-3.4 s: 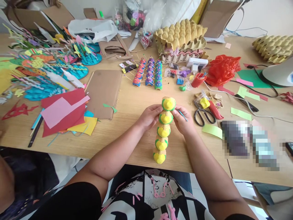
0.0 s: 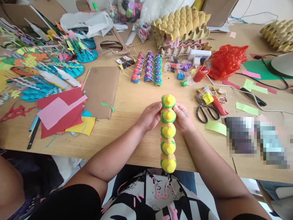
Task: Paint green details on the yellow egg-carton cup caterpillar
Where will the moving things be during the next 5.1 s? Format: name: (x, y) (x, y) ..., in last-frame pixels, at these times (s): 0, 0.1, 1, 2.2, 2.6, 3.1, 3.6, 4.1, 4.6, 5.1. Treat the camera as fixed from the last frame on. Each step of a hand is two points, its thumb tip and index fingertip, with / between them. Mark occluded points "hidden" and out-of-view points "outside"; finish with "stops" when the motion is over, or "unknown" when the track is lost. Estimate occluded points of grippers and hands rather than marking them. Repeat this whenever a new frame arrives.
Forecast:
yellow and green egg-carton caterpillar: (168, 131) (169, 131) (162, 130) (158, 128) stops
thin blue paintbrush: (183, 112) (183, 111) (180, 113) (178, 110) stops
left hand: (163, 102)/(167, 105) (165, 103)/(166, 105) (159, 99)/(169, 103) (157, 97)/(162, 105) (160, 98)/(162, 104) (160, 97)/(166, 100) (161, 98)/(165, 101) (158, 98)/(162, 103) stops
right hand: (174, 106)/(172, 106) (174, 106)/(171, 106) (169, 108)/(169, 109) stops

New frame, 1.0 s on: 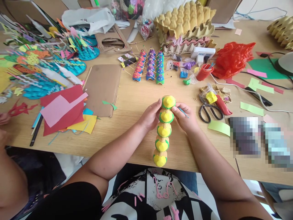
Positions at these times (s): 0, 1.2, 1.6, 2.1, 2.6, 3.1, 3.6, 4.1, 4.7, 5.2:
yellow and green egg-carton caterpillar: (164, 130) (160, 128) stops
left hand: (162, 98)/(171, 102) (159, 96)/(164, 104) (162, 97)/(165, 103) (162, 96)/(168, 99) (163, 97)/(168, 100) (160, 97)/(164, 102) (160, 95)/(167, 99) (159, 95)/(166, 100) (161, 98)/(165, 102) (161, 98)/(167, 102)

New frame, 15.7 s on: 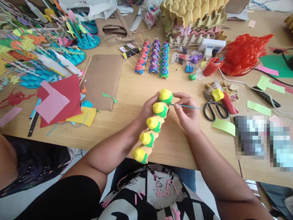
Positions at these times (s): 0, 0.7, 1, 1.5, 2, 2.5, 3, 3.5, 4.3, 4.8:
thin blue paintbrush: (186, 106) (188, 102) (184, 103) (185, 103) (186, 103) (186, 103) (186, 103) (187, 103) (188, 101) (189, 101)
right hand: (174, 104)/(176, 107) (179, 100)/(181, 102) (177, 101)/(178, 104) (177, 100)/(179, 103) (177, 100)/(179, 103) (175, 102)/(178, 104) (175, 102)/(178, 104) (174, 103)/(177, 105) (175, 102)/(178, 103) (176, 102)/(179, 103)

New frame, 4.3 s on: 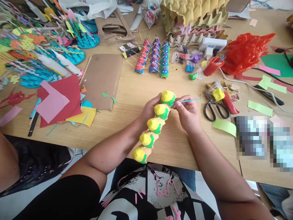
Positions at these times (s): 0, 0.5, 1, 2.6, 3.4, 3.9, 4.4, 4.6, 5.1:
thin blue paintbrush: (188, 101) (189, 102) (189, 101) (187, 105) stops

